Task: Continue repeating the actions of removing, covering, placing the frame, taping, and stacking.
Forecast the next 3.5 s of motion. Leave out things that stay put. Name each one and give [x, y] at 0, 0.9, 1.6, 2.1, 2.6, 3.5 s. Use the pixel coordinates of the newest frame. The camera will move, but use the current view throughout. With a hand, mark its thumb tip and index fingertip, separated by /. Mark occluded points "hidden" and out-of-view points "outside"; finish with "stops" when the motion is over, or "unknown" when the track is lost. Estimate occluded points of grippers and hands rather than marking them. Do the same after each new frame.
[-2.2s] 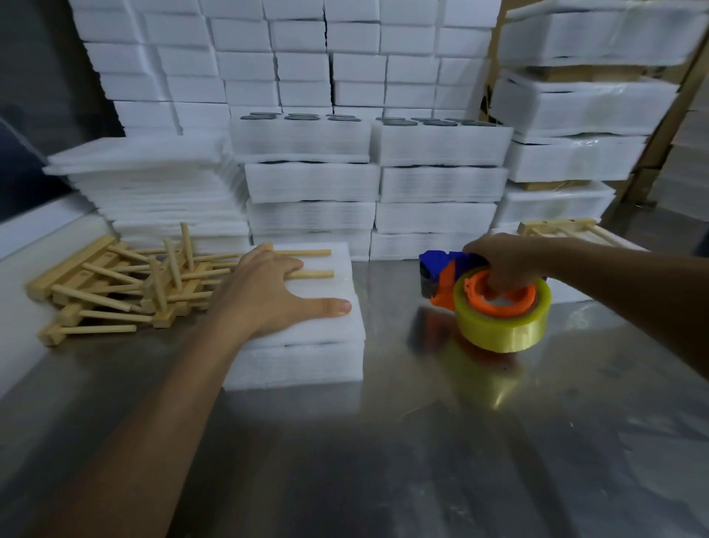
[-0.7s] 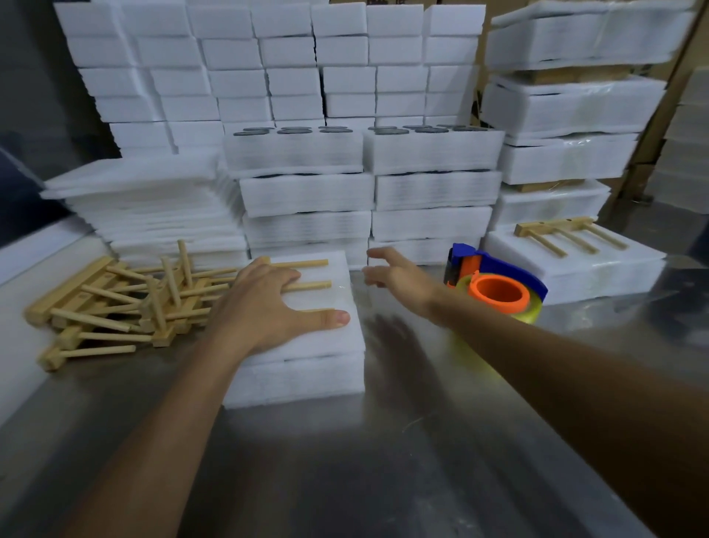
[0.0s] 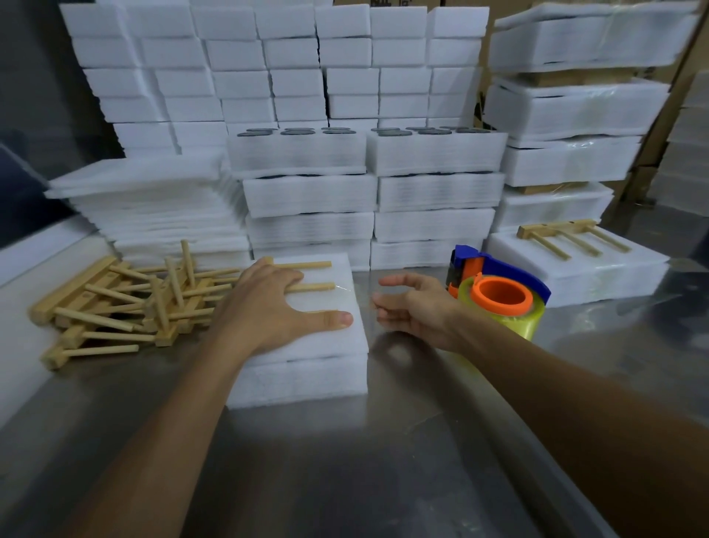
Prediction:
white foam package with taped wooden frame: [304, 333] [304, 330] [331, 327] [349, 325] [317, 291] [329, 275]
left hand: [351, 319]/[304, 272] [240, 254]/[278, 276] unknown
right hand: [372, 300]/[376, 283] [369, 299]/[355, 313] unknown

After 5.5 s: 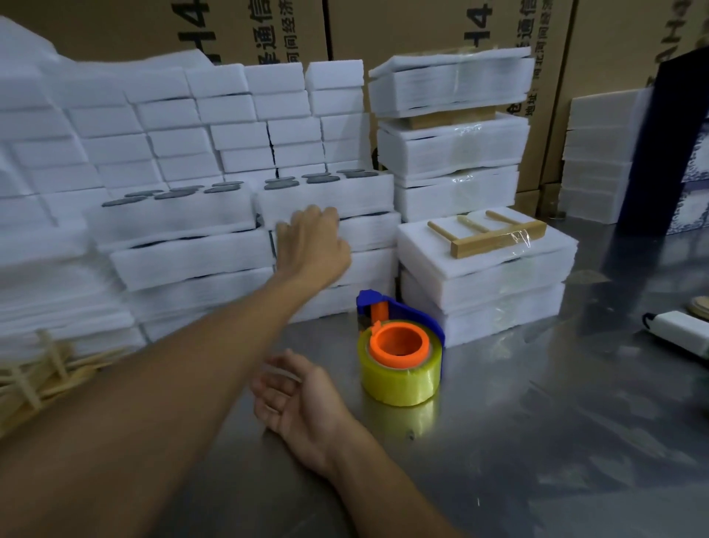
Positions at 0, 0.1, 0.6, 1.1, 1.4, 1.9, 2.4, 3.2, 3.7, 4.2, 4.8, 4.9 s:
white foam tray holding six glass cups: [172, 213] [172, 213] [190, 213] [136, 228] [178, 379] [187, 415] [203, 422] [201, 478] stops
thin white foam sheet: outside outside outside outside outside outside outside outside [2, 248] [172, 389] [196, 395] [199, 394]
left hand: [339, 234]/[331, 219] [290, 227]/[283, 185] [209, 241]/[198, 193] [176, 257]/[173, 210] [140, 417]/[156, 379] [143, 436]/[151, 403] [146, 417]/[139, 395] [34, 274]/[30, 254] [65, 279]/[69, 278] [121, 438]/[125, 440] [134, 426]/[146, 379] [142, 422]/[148, 376]
right hand: [287, 355]/[270, 360] [280, 355]/[263, 361] [277, 353]/[262, 362] [295, 344]/[265, 355] [334, 332]/[275, 340] [259, 346]/[261, 356] [293, 367]/[294, 385] [306, 360]/[305, 382] [307, 362]/[303, 383] [309, 327]/[299, 316] [266, 384]/[257, 337] [269, 377]/[268, 333]

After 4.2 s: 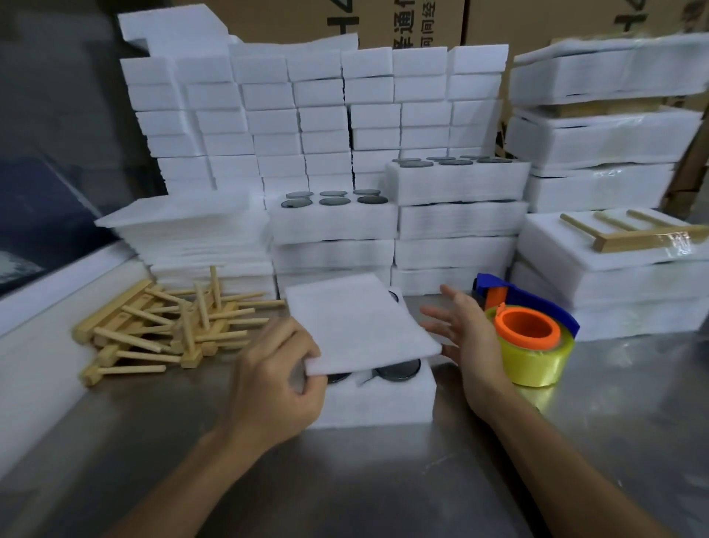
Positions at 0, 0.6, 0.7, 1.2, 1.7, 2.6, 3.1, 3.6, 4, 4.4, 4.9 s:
thin white foam sheet: [357, 322] [355, 335] [356, 335] [358, 334] [363, 331] [364, 329] [366, 328] [371, 332] [385, 341] stops
wooden frame with three pegs: hidden [189, 332] [189, 332] [189, 332] [189, 332] [200, 318] [201, 314] [325, 279] [369, 314] [370, 306] [369, 306]
left hand: [308, 355]/[307, 357] [303, 350]/[309, 316] [307, 349]/[309, 313] [315, 348]/[313, 316] [312, 349]/[311, 313] [224, 347]/[226, 335] [188, 309]/[182, 302] [252, 250]/[262, 250] [312, 292]/[317, 297] [368, 300]/[341, 295] [397, 322]/[374, 306]
right hand: [448, 296]/[435, 285] [403, 339]/[393, 298] [404, 334]/[403, 296] [396, 334]/[398, 300] [400, 331]/[400, 297] [401, 328]/[400, 295] [401, 327]/[399, 294] [401, 326]/[400, 293] [399, 326]/[410, 279] [397, 325]/[404, 300] [417, 309]/[401, 325]

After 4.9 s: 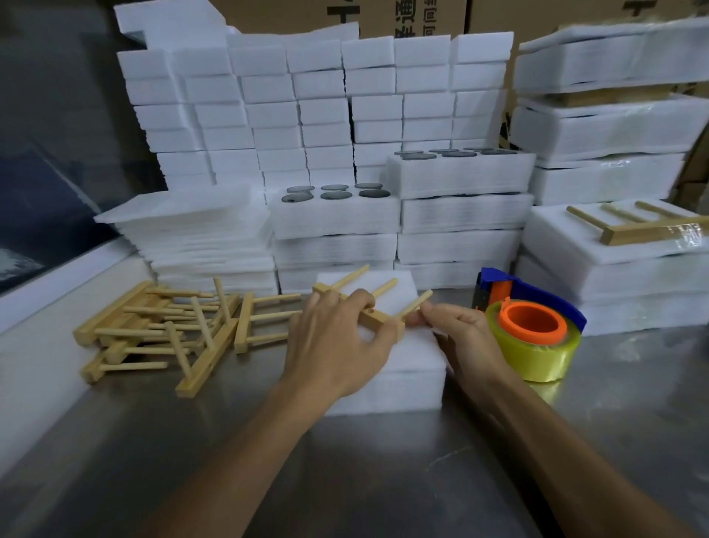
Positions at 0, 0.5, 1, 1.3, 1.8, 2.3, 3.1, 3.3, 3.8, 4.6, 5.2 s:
blue and orange tape dispenser with tape roll: [531, 327] [531, 327] [531, 327] [531, 327] [531, 327] [523, 328] [424, 252] [404, 259] [394, 259] [440, 273] [433, 289]
thin white foam sheet: [399, 342] [399, 342] [399, 342] [370, 324] stops
wooden frame with three pegs: [371, 302] [360, 306] [359, 307] [358, 308] [358, 309] [358, 309] [353, 309] stops
left hand: [400, 318]/[377, 302] [362, 329]/[354, 309] [360, 307]/[355, 303] [330, 308]/[314, 276] [340, 313]/[344, 285] [338, 313]/[342, 286] [323, 224]/[361, 265] [330, 239]/[351, 252] [313, 254]/[325, 265] [259, 299]/[267, 299] [272, 339]/[279, 341]
right hand: [421, 304]/[404, 321] [410, 323]/[405, 310] [407, 321]/[412, 296] [409, 322]/[413, 292] [407, 317]/[413, 294] [512, 306]/[524, 280] [461, 251]/[427, 201] [444, 256]/[409, 211] [443, 249]/[417, 215] [477, 281]/[455, 239] [471, 291]/[446, 260]

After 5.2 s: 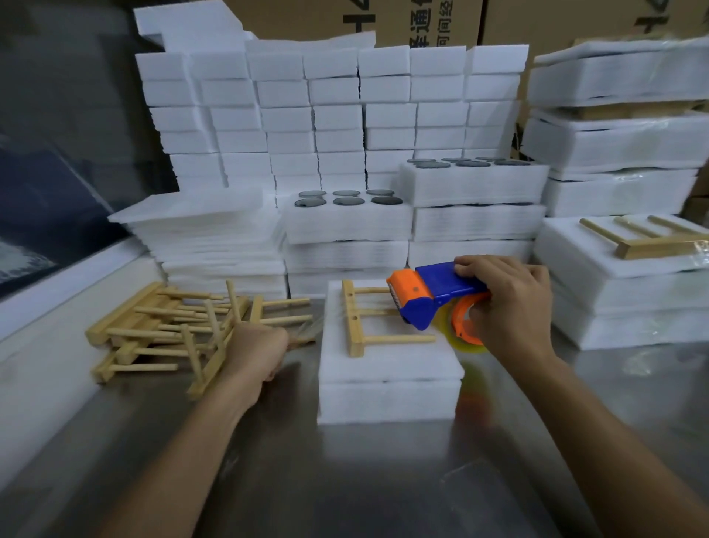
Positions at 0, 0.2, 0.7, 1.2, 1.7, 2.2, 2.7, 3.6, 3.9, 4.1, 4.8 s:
blue and orange tape dispenser with tape roll: [449, 298] [447, 298] [448, 300] [448, 299] [518, 310] [495, 325] [495, 325] [484, 323] [492, 323] [494, 324] [505, 325]
white foam tray holding six glass cups: [388, 399] [388, 399] [388, 399] [388, 399] [388, 399] [388, 399] [387, 400] [345, 401] stops
thin white foam sheet: [385, 332] [385, 332] [385, 332] [385, 332] [385, 332] [385, 332] [398, 333] [362, 337] [360, 341] [360, 339] [389, 338]
wooden frame with three pegs: [370, 314] [370, 314] [370, 314] [372, 312] [377, 315] [376, 314] [376, 315] [345, 318] [347, 319] [347, 319] [359, 319]
left hand: [282, 343]/[290, 345] [306, 344]/[301, 366] [320, 338]/[284, 336] [392, 333]/[382, 288] [386, 334]/[368, 284] [383, 332]/[368, 286] [384, 334]/[374, 285] [393, 342]/[356, 304] [393, 342]/[355, 295] stops
right hand: [485, 302]/[461, 270] [485, 299]/[462, 270] [482, 302]/[461, 271] [481, 299]/[462, 270] [546, 325]/[536, 280] [519, 316]/[508, 298] [523, 317]/[515, 303] [516, 322]/[505, 301] [523, 330]/[514, 303] [525, 332]/[515, 302] [526, 332]/[503, 282]

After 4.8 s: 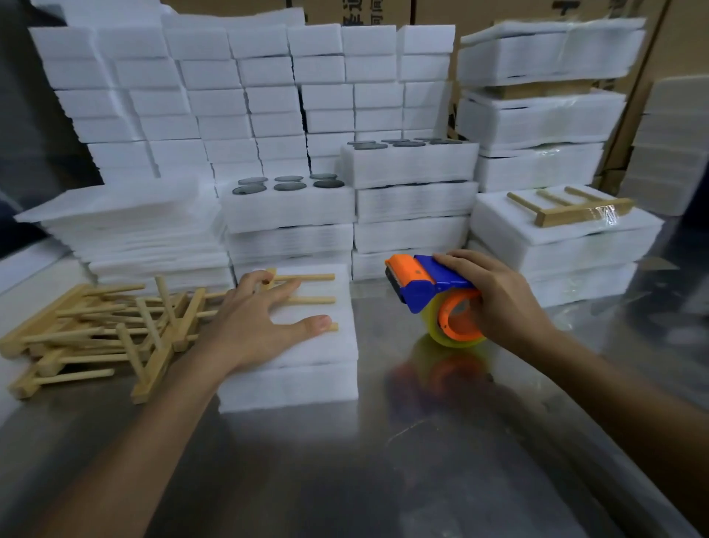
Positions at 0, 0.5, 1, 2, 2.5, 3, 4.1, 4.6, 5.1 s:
blue and orange tape dispenser with tape roll: [441, 295] [448, 301] [432, 300] [400, 315] [380, 303] [449, 280] [456, 306] stops
thin white foam sheet: [305, 313] [303, 314] [301, 313] [285, 315] [282, 315] [285, 313] [290, 311] [287, 312] [283, 312]
left hand: [328, 319]/[300, 277] [328, 318]/[299, 277] [329, 318]/[298, 280] [334, 318]/[298, 279] [333, 319]/[298, 281] [334, 318]/[299, 281] [334, 320]/[300, 277] [331, 321]/[303, 276] [245, 273]/[269, 297]
right hand: [461, 301]/[439, 255] [474, 304]/[446, 260] [449, 290]/[419, 257] [399, 280]/[382, 284] [396, 281]/[380, 277] [455, 265]/[445, 261] [431, 245]/[433, 221] [309, 272]/[333, 258] [346, 271]/[321, 287]

